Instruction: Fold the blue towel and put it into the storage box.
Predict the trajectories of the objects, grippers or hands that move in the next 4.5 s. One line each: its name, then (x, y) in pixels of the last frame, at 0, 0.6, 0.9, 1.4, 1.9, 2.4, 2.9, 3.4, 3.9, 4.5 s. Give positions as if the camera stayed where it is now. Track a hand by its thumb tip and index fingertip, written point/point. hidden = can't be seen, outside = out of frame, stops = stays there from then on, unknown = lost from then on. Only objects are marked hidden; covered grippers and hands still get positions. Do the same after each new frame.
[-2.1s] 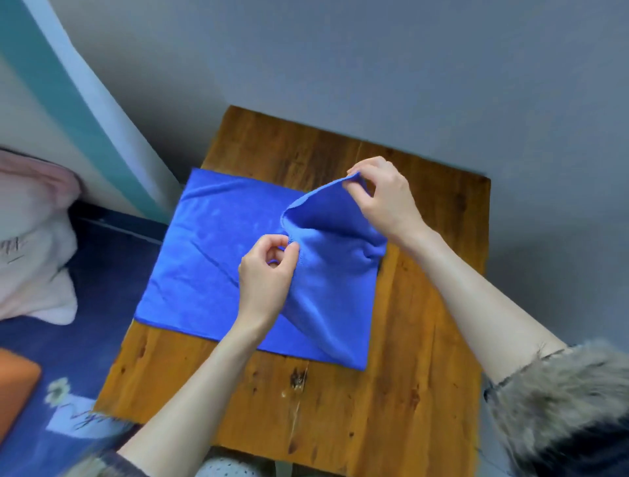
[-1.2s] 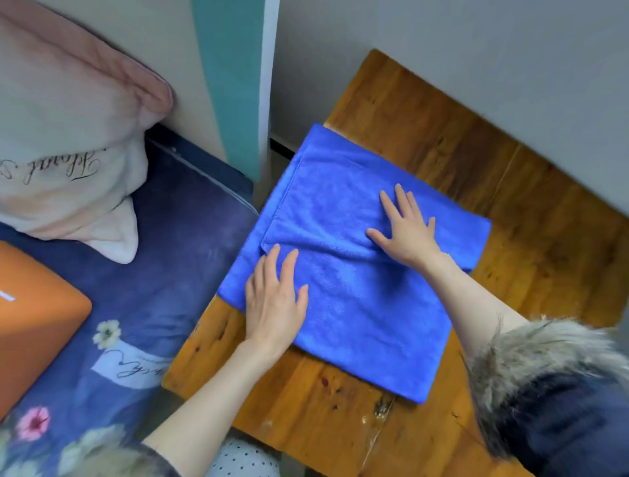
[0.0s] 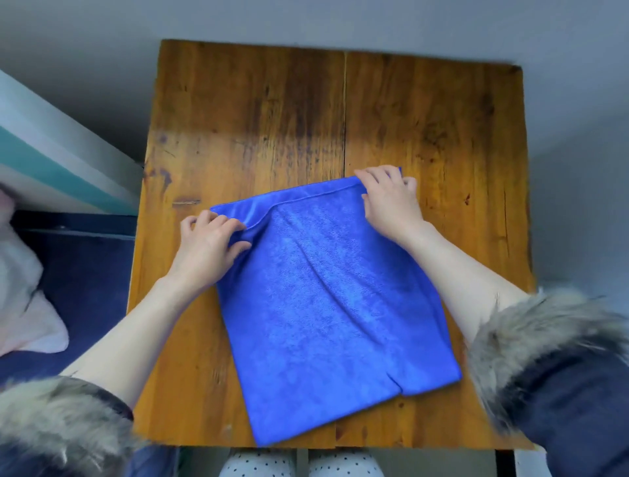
blue towel: (329, 300) (324, 299) (332, 298) (332, 299) (331, 281) (341, 78) hidden hidden hidden (393, 39)
left hand: (245, 244)/(236, 231) (222, 214)/(221, 217) (225, 214)/(223, 211) (234, 212)/(227, 213) (204, 199)/(197, 204) outside unknown
right hand: (370, 193)/(358, 169) (398, 170)/(402, 173) (391, 169)/(394, 169) (376, 180)/(380, 181) (445, 153)/(445, 149) outside unknown

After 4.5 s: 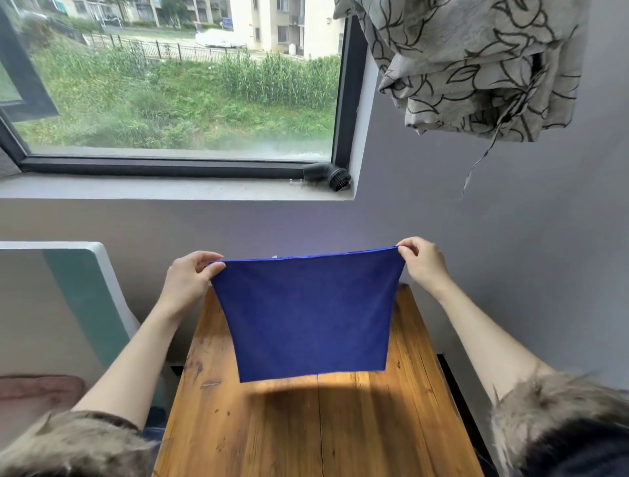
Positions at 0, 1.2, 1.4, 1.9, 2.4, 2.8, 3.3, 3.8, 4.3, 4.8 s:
blue towel: (311, 315) (309, 453) (307, 440) (307, 430) (308, 436) (306, 435) (306, 435) (306, 435) (305, 434) (302, 430)
left hand: (222, 265)/(224, 261) (226, 439)/(226, 444) (232, 412)/(231, 415) (242, 395)/(241, 400) (241, 398)/(236, 395) (299, 422)/(299, 399) (258, 425)/(253, 401) (227, 438)/(214, 434) (235, 437)/(226, 443) (239, 445)/(242, 437)
right hand: (404, 246)/(397, 247) (393, 413)/(389, 417) (385, 391)/(381, 393) (380, 382)/(376, 383) (374, 381)/(376, 379) (312, 415)/(315, 393) (353, 414)/(356, 390) (310, 438)/(316, 410) (291, 445)/(295, 417) (290, 445)/(295, 416)

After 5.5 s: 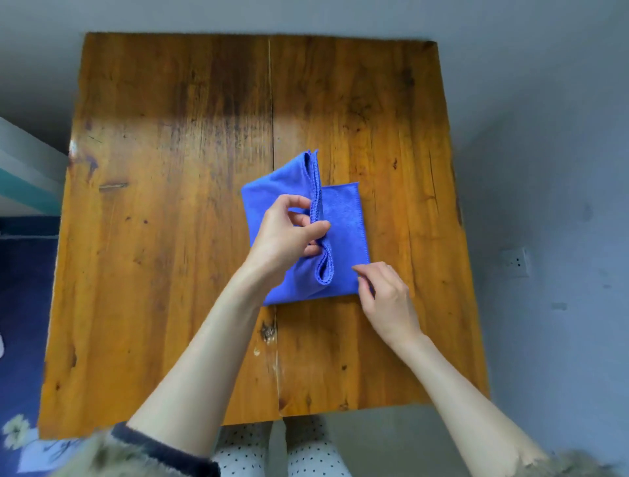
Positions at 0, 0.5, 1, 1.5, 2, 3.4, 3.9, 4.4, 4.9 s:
blue towel: (307, 236) (315, 237) (318, 238) (317, 240) (319, 243) (320, 250) (233, 285) outside outside
left hand: (326, 223)/(312, 206) (363, 230)/(350, 216) (318, 251)/(313, 222) (313, 237)/(310, 207) (313, 242)/(311, 213) (285, 264)/(271, 242) (183, 320)/(161, 287) outside outside
right hand: (362, 275)/(355, 269) (383, 261)/(368, 263) (355, 251)/(362, 252) (359, 230)/(357, 234) (334, 230)/(341, 199) (356, 237)/(348, 235) (264, 263)/(257, 248) outside outside

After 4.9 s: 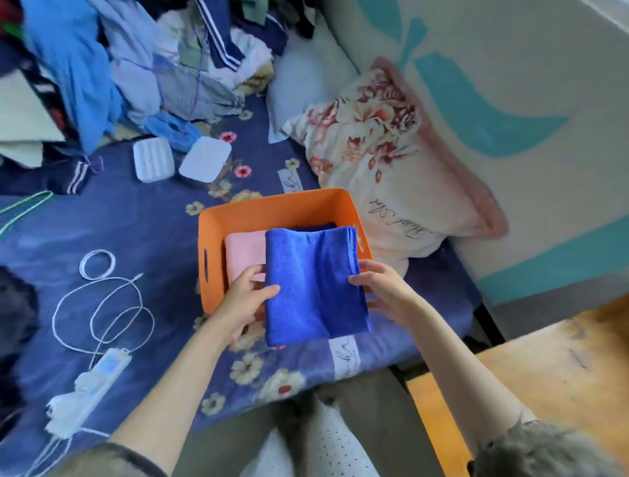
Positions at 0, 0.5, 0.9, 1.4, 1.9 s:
blue towel: (314, 285) (311, 251) (313, 255) stops
left hand: (278, 286)/(275, 268) (287, 250)/(283, 241) (290, 254)/(285, 246) (297, 269)/(294, 237) (307, 273)/(295, 233)
right hand: (349, 282)/(341, 267) (336, 239)/(330, 234) (330, 240)/(331, 237) (324, 252)/(320, 224) (324, 271)/(316, 230)

